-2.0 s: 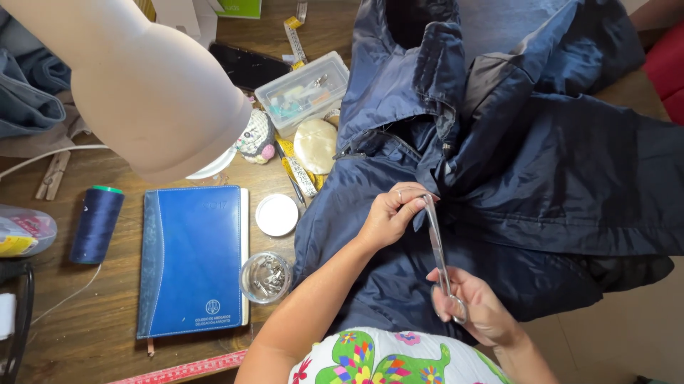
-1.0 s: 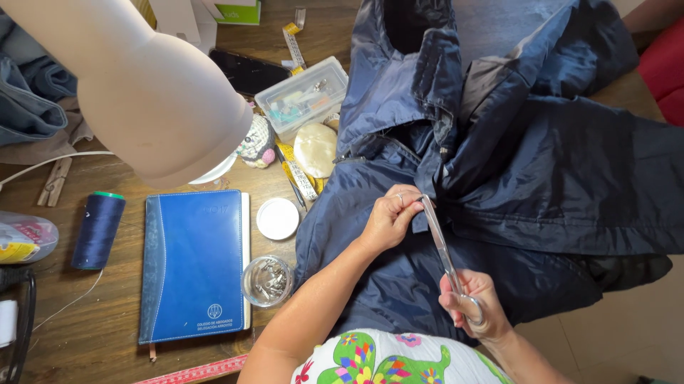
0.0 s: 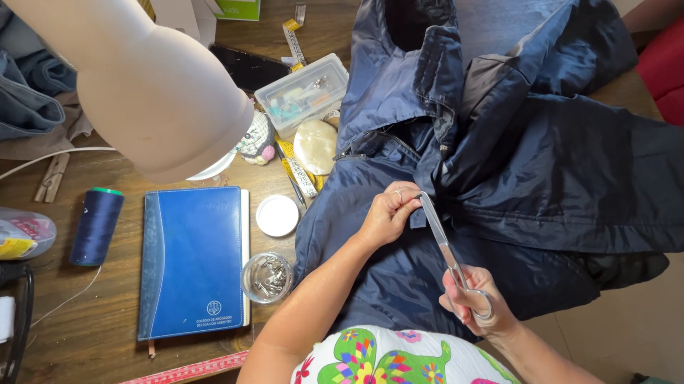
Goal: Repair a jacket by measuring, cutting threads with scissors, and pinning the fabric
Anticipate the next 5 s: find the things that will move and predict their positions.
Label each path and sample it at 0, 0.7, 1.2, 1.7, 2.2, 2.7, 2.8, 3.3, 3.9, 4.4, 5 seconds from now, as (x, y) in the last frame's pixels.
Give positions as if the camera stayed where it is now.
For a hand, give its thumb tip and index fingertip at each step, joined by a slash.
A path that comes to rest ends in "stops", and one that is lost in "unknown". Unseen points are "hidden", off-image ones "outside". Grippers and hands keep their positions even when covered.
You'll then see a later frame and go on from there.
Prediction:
silver scissors: (449, 256) (440, 255) (438, 255) (437, 250) (445, 248) (418, 238) (408, 241) (411, 241) (436, 247) (474, 250) (465, 248)
navy blue jacket: (470, 182) (467, 182) (466, 182) (468, 183) (468, 184) (453, 191) (453, 191) (453, 191) (453, 191) (470, 190) (476, 186)
left hand: (420, 202)/(426, 199) (414, 197)/(421, 194) (414, 195)/(421, 193) (413, 195)/(419, 194) (413, 196)/(419, 192) (440, 289)/(428, 253) (451, 312)/(424, 261) (448, 306)/(416, 272) (376, 189)/(375, 176) (431, 188)/(424, 181) (427, 187)/(428, 181)
right hand: (444, 287)/(456, 297) (427, 288)/(437, 291) (424, 288)/(438, 291) (432, 285)/(431, 279) (449, 280)/(448, 286) (414, 269)/(412, 274) (403, 262)/(402, 266) (398, 272)/(409, 275) (438, 286)/(430, 278) (484, 281)/(467, 284) (468, 277)/(459, 286)

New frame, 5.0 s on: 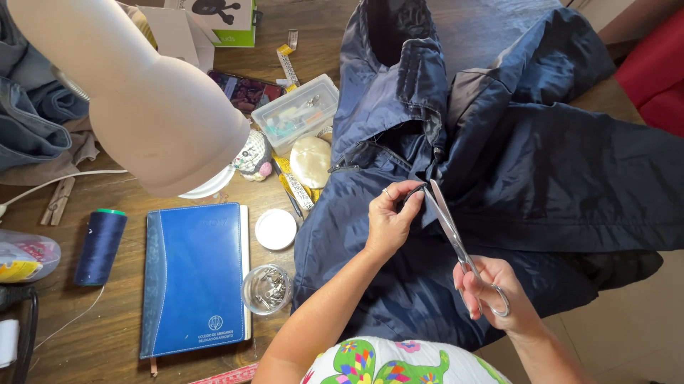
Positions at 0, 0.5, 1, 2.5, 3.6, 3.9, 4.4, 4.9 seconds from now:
silver scissors: (461, 250) (447, 247) (448, 249) (459, 228) (450, 246) (450, 245) (449, 248) (431, 240)
navy blue jacket: (467, 190) (467, 188) (460, 193) (460, 193) (454, 192) stops
left hand: (420, 193)/(421, 187) (416, 195)/(417, 190) (413, 203)/(405, 194) (364, 201)/(365, 193) (401, 190)/(403, 187) (405, 191)/(405, 185) (403, 191)/(405, 187) (399, 192)/(401, 191)
right hand: (465, 277)/(458, 288) (454, 272)/(438, 280) (448, 284)/(451, 288) (439, 259)/(440, 256) (457, 272)/(455, 282) (457, 274)/(455, 282) (454, 275)/(452, 285) (435, 271)/(432, 276)

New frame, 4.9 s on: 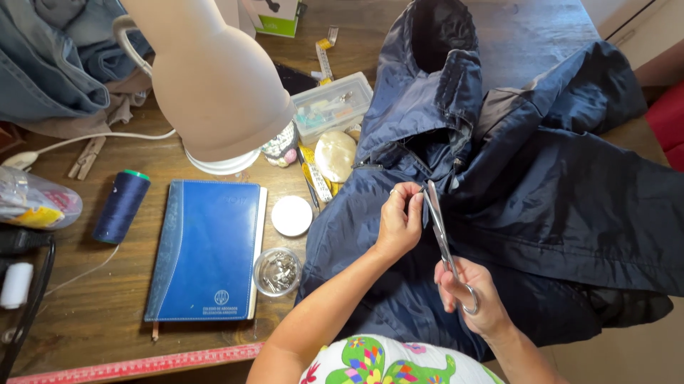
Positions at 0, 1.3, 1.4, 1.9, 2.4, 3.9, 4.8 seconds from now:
silver scissors: (445, 247) (449, 259) (448, 253) (451, 269) (459, 270) (282, 198) (221, 217)
navy blue jacket: (471, 204) (480, 203) (479, 199) (479, 205) (476, 206) (447, 184) (487, 192)
left hand: (418, 197)/(420, 196) (428, 209)/(430, 205) (428, 209)/(429, 206) (432, 214)/(434, 215) (433, 216)/(433, 216) (399, 206)/(399, 206) (420, 134)/(424, 141)
right hand: (445, 278)/(440, 284) (458, 292)/(443, 295) (452, 295)/(449, 297) (444, 303)/(448, 305) (466, 300)/(438, 289) (314, 223)/(307, 196) (483, 239)/(513, 217)

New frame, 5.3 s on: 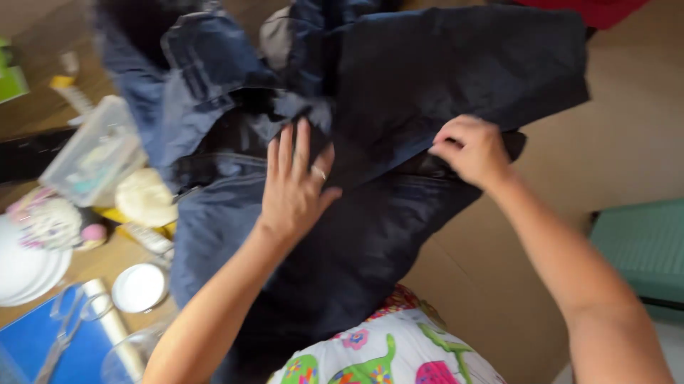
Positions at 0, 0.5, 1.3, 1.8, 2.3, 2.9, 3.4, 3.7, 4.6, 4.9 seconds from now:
navy blue jacket: (331, 149) (325, 154) (311, 153) (333, 156) (351, 135) (308, 148) (316, 157) (317, 158) (308, 166) (308, 166)
clear jar of metal parts: (134, 361) (134, 361) (134, 361) (134, 361) (134, 361) (134, 361) (134, 361) (134, 361) (134, 361) (171, 349)
left hand: (331, 173)/(316, 138) (297, 192)/(280, 151) (222, 140)/(198, 142) (168, 152)/(178, 142) (195, 162)/(193, 161) (251, 208)/(229, 196) (245, 216)/(225, 206) (297, 240)/(274, 216) (194, 356)/outside (181, 347)/(124, 371)
right hand: (433, 143)/(434, 138) (385, 195)/(391, 179) (527, 224)/(530, 224) unknown

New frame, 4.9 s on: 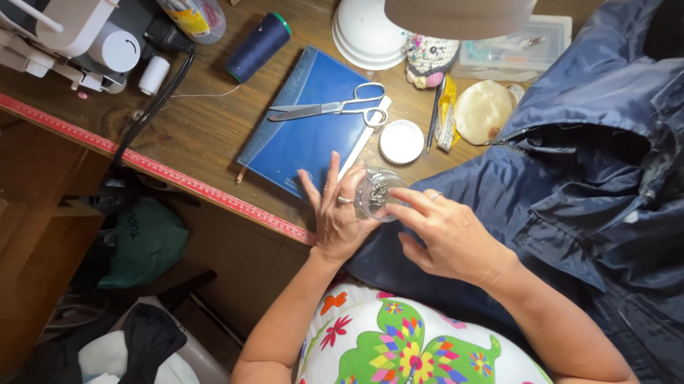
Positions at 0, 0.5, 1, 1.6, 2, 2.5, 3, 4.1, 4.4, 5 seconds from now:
navy blue jacket: (598, 229) (598, 229) (598, 229) (598, 229) (598, 229) (598, 229) (625, 252) (593, 223) (590, 226) (588, 230)
clear jar of metal parts: (377, 195) (397, 208) (398, 210) (393, 203) (328, 163) (313, 131) stops
small metal zipper slider: hidden hidden hidden (423, 205) (460, 242) (530, 303) hidden hidden (537, 251) (538, 240)
left hand: (397, 209)/(365, 174) (402, 210)/(392, 188) (402, 209)/(389, 191) (402, 213)/(377, 182) (367, 176)/(322, 139) (367, 162)/(292, 117) (575, 221)/(565, 213) (535, 238)/(529, 233) (535, 232)/(529, 230) (540, 226)/(537, 227)
right hand: (399, 230)/(390, 211) (387, 252)/(382, 196) (383, 254)/(388, 204) (479, 249)/(428, 201) (466, 248)/(468, 233) (533, 309)/(536, 297) (569, 289)/(574, 278) (590, 214)/(595, 202) (540, 254)/(556, 240) (545, 241)/(553, 243)

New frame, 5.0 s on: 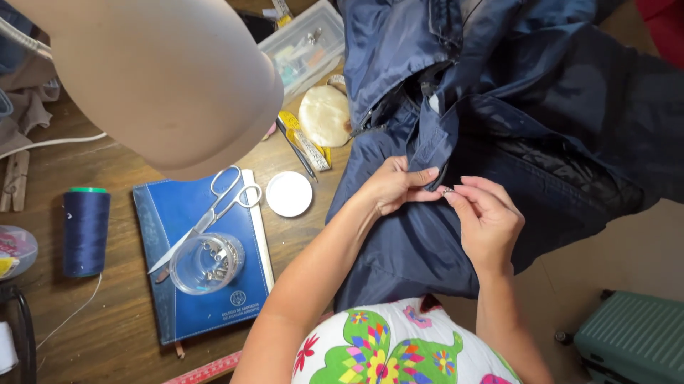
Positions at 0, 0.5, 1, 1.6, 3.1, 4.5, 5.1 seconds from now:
left hand: (440, 171)/(439, 170) (438, 173)/(439, 172) (438, 175)/(436, 174) (438, 172)/(437, 171) (441, 176)/(434, 175) (443, 177)/(428, 179) (445, 181)/(436, 183)
right hand: (452, 189)/(457, 186) (453, 196)/(449, 189) (443, 196)/(452, 195) (438, 193)/(442, 193) (445, 197)/(448, 194) stops

